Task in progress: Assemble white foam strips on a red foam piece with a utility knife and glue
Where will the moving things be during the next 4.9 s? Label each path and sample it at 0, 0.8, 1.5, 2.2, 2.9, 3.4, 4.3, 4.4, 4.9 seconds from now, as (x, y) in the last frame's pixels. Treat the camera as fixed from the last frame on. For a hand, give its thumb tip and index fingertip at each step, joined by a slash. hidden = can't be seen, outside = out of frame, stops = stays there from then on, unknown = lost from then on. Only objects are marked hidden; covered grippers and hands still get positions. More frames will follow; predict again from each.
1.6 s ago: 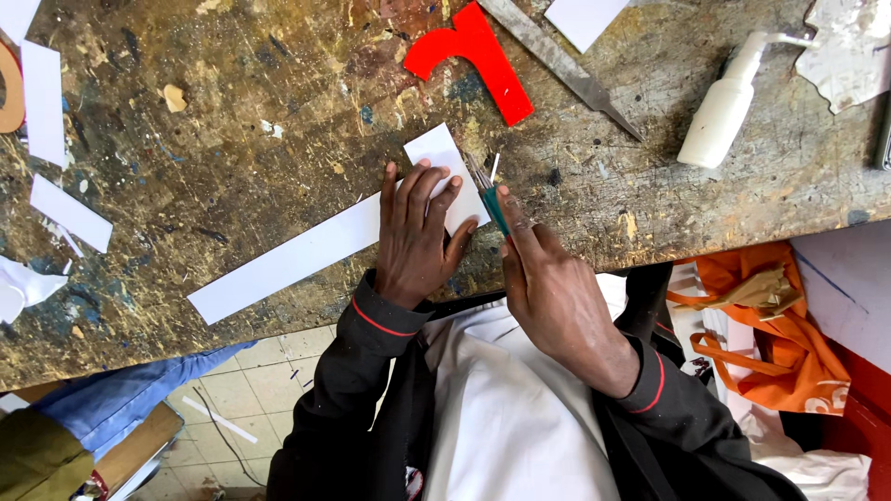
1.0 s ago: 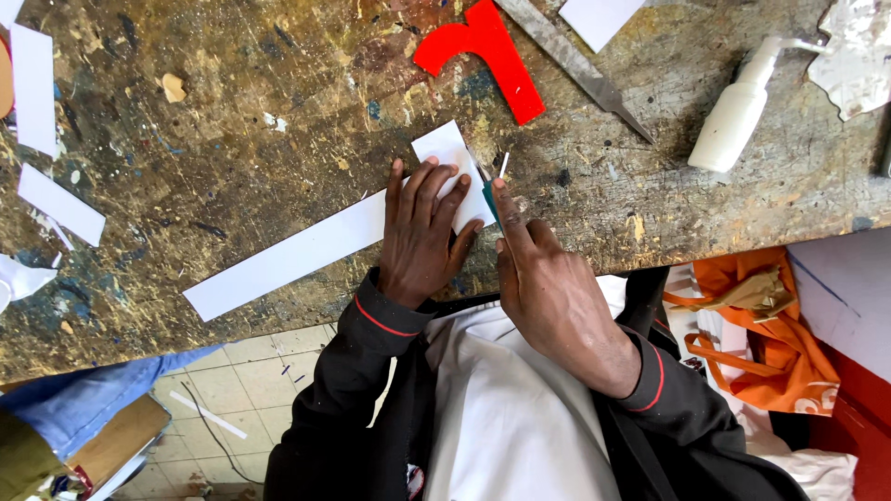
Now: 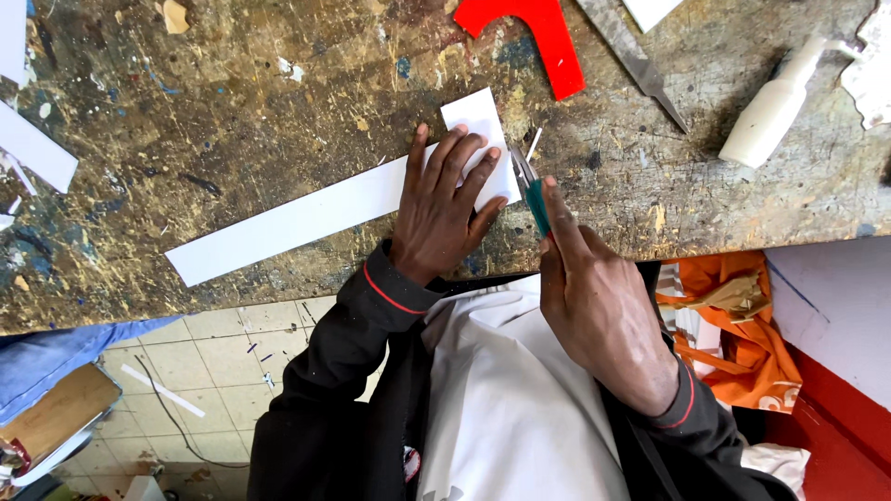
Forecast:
teal utility knife: (537, 206) (533, 212) (527, 179) (530, 210) (559, 218) (626, 173) (655, 147) stops
long white foam strip: (331, 210) (335, 213) (336, 210) (335, 211) (342, 216) (350, 215) (348, 215) (346, 214) (349, 226)
white foam rectangle: (482, 149) (483, 150) (482, 152) (482, 153) (487, 155) (456, 138) (447, 129) (445, 129) (458, 153)
left hand: (507, 196)/(499, 153) (508, 196)/(499, 155) (508, 198)/(498, 155) (508, 198)/(497, 155) (513, 203)/(497, 157) (481, 194)/(466, 164) (464, 184)/(449, 138) (458, 173)/(432, 136) (490, 200)/(469, 160)
right hand: (545, 249)/(552, 175) (547, 281)/(547, 202) (534, 224)/(539, 156) (537, 261)/(539, 193) (581, 259)/(570, 199) (619, 192)/(643, 138) (653, 171)/(666, 137) stops

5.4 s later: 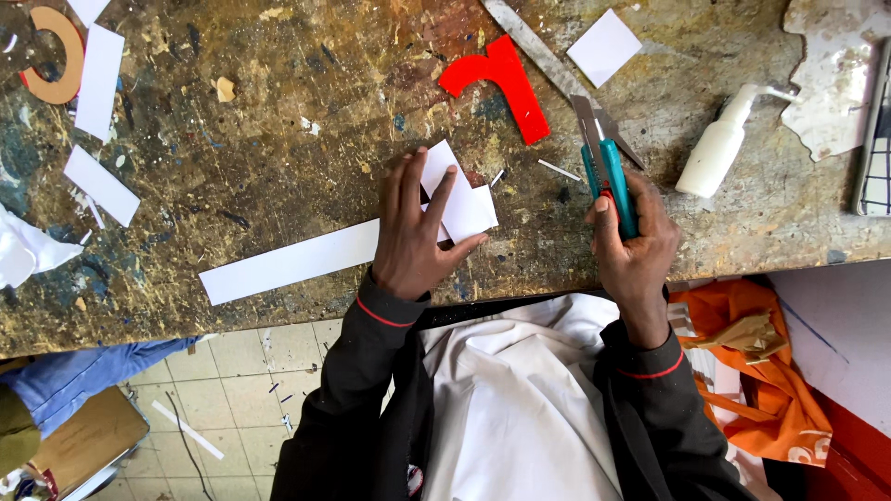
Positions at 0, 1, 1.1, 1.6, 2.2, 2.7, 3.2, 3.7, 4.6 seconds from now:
teal utility knife: (610, 175) (608, 173) (609, 174) (563, 219) (508, 224) (489, 213) (495, 242) (519, 214) (561, 175)
long white foam strip: (348, 248) (344, 237) (345, 236) (344, 236) (343, 236) (338, 238) (330, 247) (331, 247) (339, 243)
white foam rectangle: (452, 191) (468, 203) (469, 203) (467, 199) (469, 200) (468, 198) (471, 198) (472, 198) (392, 164)
left hand: (485, 239)/(454, 169) (502, 253)/(470, 173) (501, 253)/(469, 172) (498, 239)/(470, 177) (495, 235)/(472, 178) (476, 224)/(474, 180) (477, 225)/(474, 181) (484, 233)/(471, 182) (448, 187)/(394, 138)
right hand: (610, 193)/(620, 165) (608, 191)/(617, 164) (610, 191)/(618, 165) (562, 245)/(574, 207) (507, 253)/(506, 199) (495, 251)/(493, 193) (502, 282)/(495, 222) (515, 246)/(529, 184) (552, 196)/(573, 168)

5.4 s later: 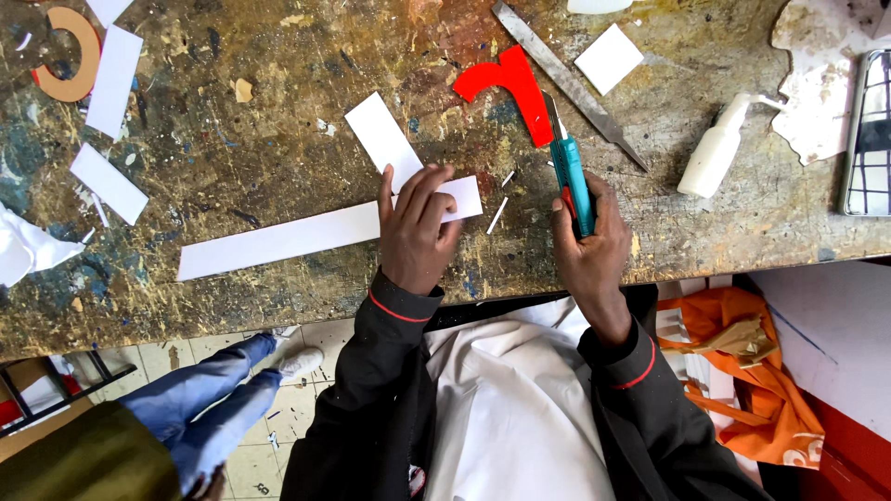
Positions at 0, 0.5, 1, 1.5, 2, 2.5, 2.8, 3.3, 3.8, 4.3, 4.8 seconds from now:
teal utility knife: (572, 178) (574, 180) (530, 241) (502, 259) (587, 194) (650, 204) (629, 184) stops
long white foam strip: (331, 230) (323, 239) (326, 252) (334, 250) (324, 259) (309, 207) (324, 162) (337, 178) (347, 179) (355, 183) (358, 179)
red r-shaped foam piece: (519, 82) (519, 82) (519, 82) (519, 82) (519, 82) (519, 82) (507, 75) (500, 120) (504, 124) stops
left hand: (467, 210)/(451, 212) (476, 219)/(455, 202) (471, 215)/(463, 208) (472, 210)/(464, 207) (461, 220)/(457, 213) (445, 127)/(450, 124) (466, 84)/(462, 63) (487, 109)/(483, 81) (489, 106)/(478, 113) (491, 103)/(479, 100) (492, 104)/(480, 97)
right hand: (561, 195)/(583, 170) (561, 199)/(583, 172) (528, 265)/(539, 218) (510, 290)/(509, 241) (580, 223)/(606, 175) (564, 182)/(565, 157) (507, 128)/(509, 109) (511, 151)/(509, 137) (512, 152)/(510, 144) stops

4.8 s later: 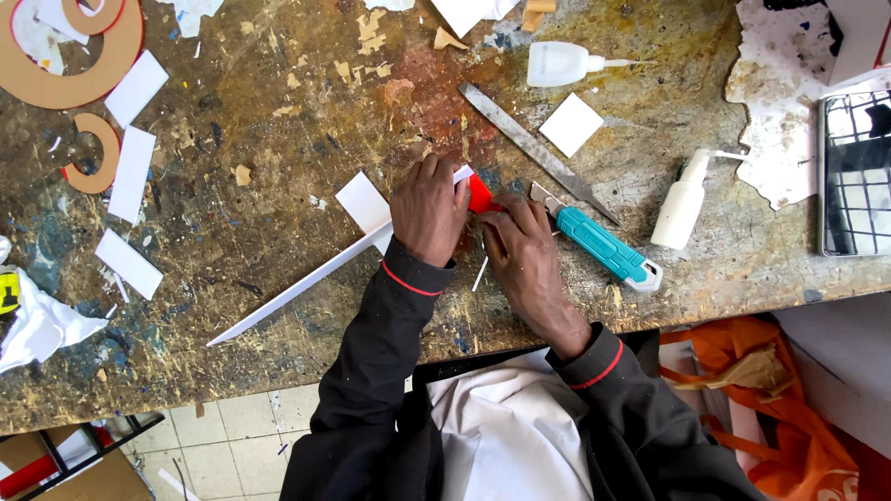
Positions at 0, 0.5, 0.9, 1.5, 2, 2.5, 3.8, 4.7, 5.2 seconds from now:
right hand: (482, 224)/(477, 221) (484, 221)/(480, 219) (485, 219)/(483, 218) (486, 222)/(481, 218) (483, 222)/(479, 220) (482, 221)/(478, 217) (482, 224)/(478, 220) (486, 222)/(483, 218) (558, 146)/(597, 105)

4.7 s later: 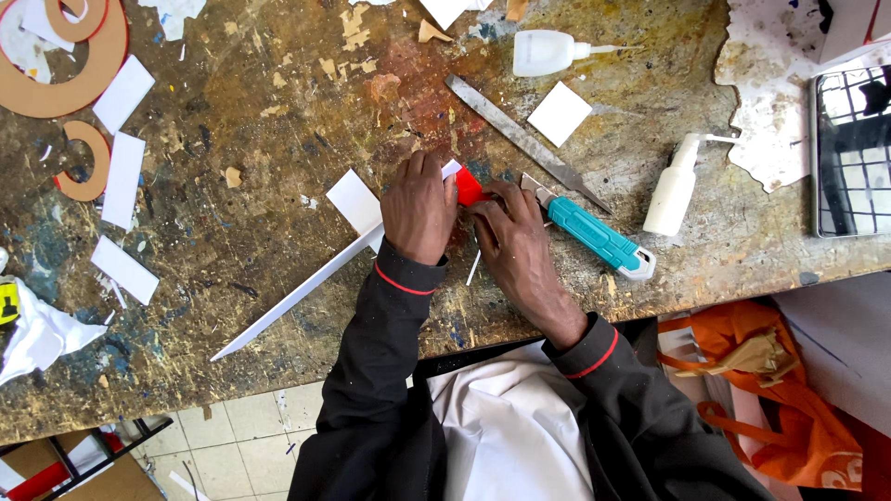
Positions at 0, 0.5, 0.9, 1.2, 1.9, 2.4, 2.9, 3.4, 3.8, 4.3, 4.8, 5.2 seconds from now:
long white foam strip: (338, 262) (335, 265) (338, 261) (337, 259) (339, 252) (352, 236) (350, 242) (342, 254) (344, 251) (345, 249) (335, 259) (333, 264)
small white foam square: (560, 114) (554, 109) (509, 117) (479, 158) (472, 185) stops
right hand: (475, 215)/(471, 211) (546, 135)/(583, 93) (506, 129)/(505, 111) (470, 165)/(482, 147) (470, 193)/(473, 180) (478, 194)/(478, 184) (476, 189)/(480, 183) (477, 187)/(481, 183) (474, 187)/(480, 183) (475, 184)/(480, 184) (471, 187)/(477, 186) (471, 183)/(481, 196)

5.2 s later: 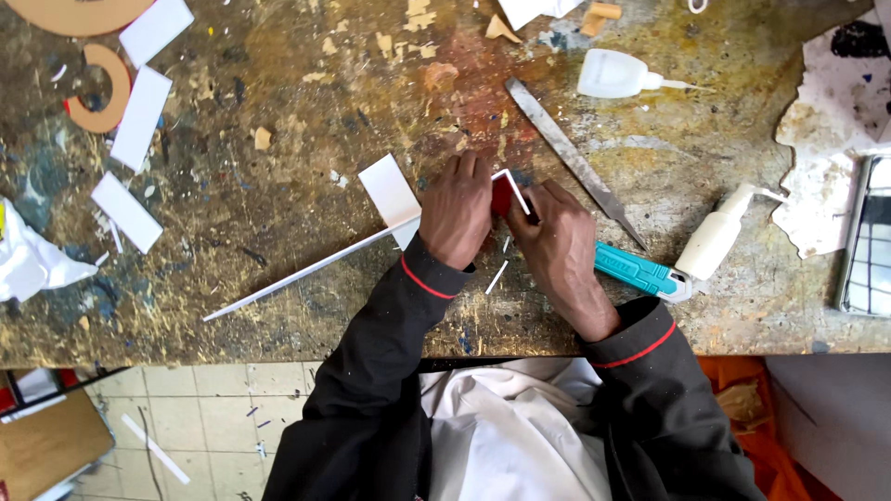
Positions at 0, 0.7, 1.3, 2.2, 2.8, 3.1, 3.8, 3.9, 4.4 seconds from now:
small white foam square: (518, 193) (515, 190) (515, 189) (516, 190) (513, 191) (514, 190) (545, 164) (644, 89) (745, 18)
clear squat glue bottle: (617, 74) (617, 74) (617, 74) (617, 74) (617, 74) (617, 74) (617, 74) (617, 74) (583, 58)
right hand: (517, 195)/(524, 209) (517, 197)/(523, 206) (517, 193)/(524, 208) (513, 194)/(526, 207) (512, 198)/(526, 209) (514, 197)/(524, 208) (532, 183)/(556, 190) (623, 115)/(635, 102) (572, 80)/(587, 60)

